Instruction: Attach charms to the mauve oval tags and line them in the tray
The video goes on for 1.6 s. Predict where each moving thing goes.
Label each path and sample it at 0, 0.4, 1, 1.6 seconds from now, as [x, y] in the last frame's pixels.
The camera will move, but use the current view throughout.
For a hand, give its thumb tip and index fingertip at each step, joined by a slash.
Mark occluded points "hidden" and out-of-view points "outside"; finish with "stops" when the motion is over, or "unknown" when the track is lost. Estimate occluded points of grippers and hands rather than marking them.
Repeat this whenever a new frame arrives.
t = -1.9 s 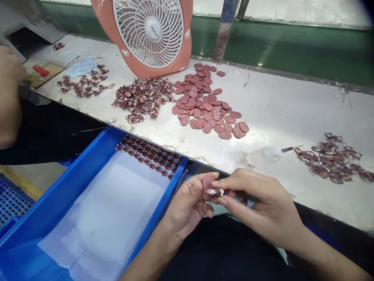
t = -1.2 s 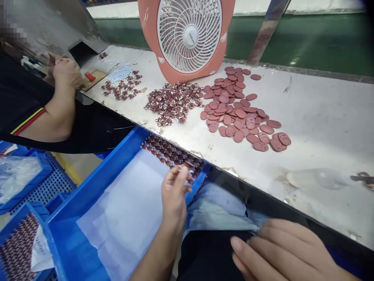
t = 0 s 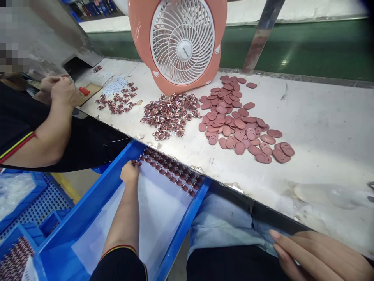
clear glue bottle with needle tip: [330, 194] [330, 194] outside [358, 278]
left hand: [138, 162]/[133, 160] [183, 147]/[179, 142] [251, 168]/[251, 162] outside/[313, 264]

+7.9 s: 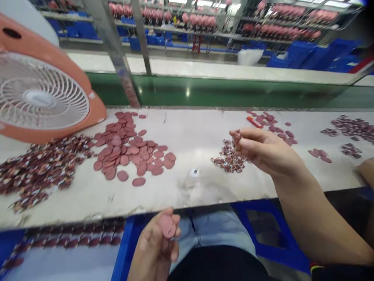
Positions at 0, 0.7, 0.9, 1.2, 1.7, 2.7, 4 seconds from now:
mauve oval tag: [167, 226] [184, 251] [185, 250] [185, 250] [185, 252] [187, 254] [181, 252]
small brown and white charm: [237, 140] [192, 246] [190, 247] [190, 250] [189, 256] [197, 269] [185, 265]
left hand: [164, 223]/[172, 213] [176, 247]/[191, 255] [177, 244]/[191, 251] [177, 244]/[191, 250] [178, 246]/[190, 258] [180, 255]/[189, 243] [172, 249]/[185, 237]
right hand: [234, 140]/[229, 137] [194, 255]/[189, 254] [194, 256]/[188, 257] [193, 259]/[186, 261] [195, 262]/[186, 271] [204, 266]/[185, 270] [191, 263]/[174, 266]

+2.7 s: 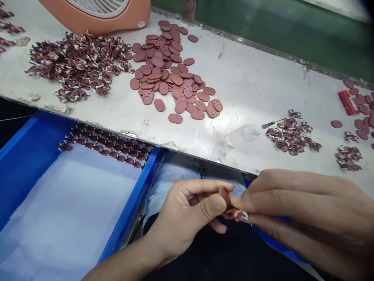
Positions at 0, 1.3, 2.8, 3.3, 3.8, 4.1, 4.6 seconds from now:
clear glue bottle with needle tip: [244, 134] [244, 134] [244, 134] [244, 134] [244, 134] [244, 134] [249, 152]
mauve oval tag: [224, 198] [217, 194] [116, 152] [69, 150] [67, 150] [64, 145] [64, 145]
small brown and white charm: [238, 215] [228, 208] [119, 162] [83, 154] [59, 148] [57, 142] [57, 142]
mauve oval tag: [175, 119] [175, 119] [175, 119] [175, 119] [175, 119] [175, 119] [194, 164]
left hand: [229, 197]/[238, 191] [220, 188]/[231, 184] [109, 156]/[111, 159] [71, 151]/[63, 150] [66, 144]/[55, 144] [149, 138]/[141, 114] [188, 166]/[191, 160]
right hand: [253, 218]/[234, 213] [240, 210]/[224, 204] [192, 208]/[182, 211] unknown

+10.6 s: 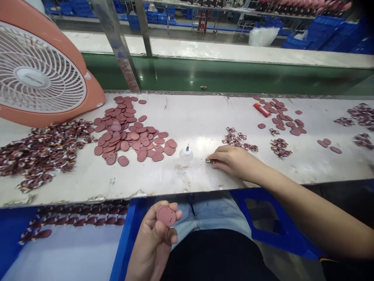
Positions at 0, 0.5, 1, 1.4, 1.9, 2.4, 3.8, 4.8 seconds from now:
mauve oval tag: [166, 216] [184, 224] [185, 221] [185, 221] [185, 222] [187, 230] [183, 228] [175, 207]
small brown and white charm: [210, 161] [174, 217] [166, 224] [161, 228] [156, 233] [151, 242] [131, 255] [145, 230]
left hand: [164, 215]/[163, 205] [177, 221]/[186, 213] [177, 218]/[186, 220] [177, 218]/[184, 221] [177, 217]/[185, 225] [180, 233]/[186, 229] [170, 232]/[181, 228] [149, 219]/[176, 204]
right hand: [214, 162]/[208, 160] [201, 211]/[195, 208] [194, 219]/[187, 218] [195, 220]/[186, 221] [196, 221]/[186, 222] [199, 236]/[188, 239] [194, 234]/[181, 243] [179, 219]/[172, 216]

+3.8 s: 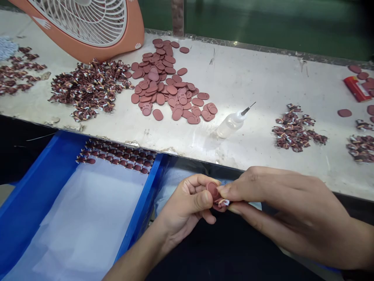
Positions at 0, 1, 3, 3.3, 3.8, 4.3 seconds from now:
clear glue bottle with needle tip: [230, 125] [230, 125] [230, 125] [230, 126] [218, 150] [229, 155]
mauve oval tag: [214, 193] [208, 171] [93, 162] stops
small brown and white charm: hidden [211, 179] hidden [83, 157] stops
mauve oval tag: [158, 115] [158, 115] [158, 115] [168, 131] [191, 165] [198, 170]
left hand: [212, 192]/[214, 193] [187, 173]/[209, 168] [124, 136]/[111, 120] [168, 155]/[176, 143] [182, 160]/[182, 151] [194, 174]/[200, 165]
right hand: [237, 203]/[226, 207] [218, 183]/[214, 178] unknown

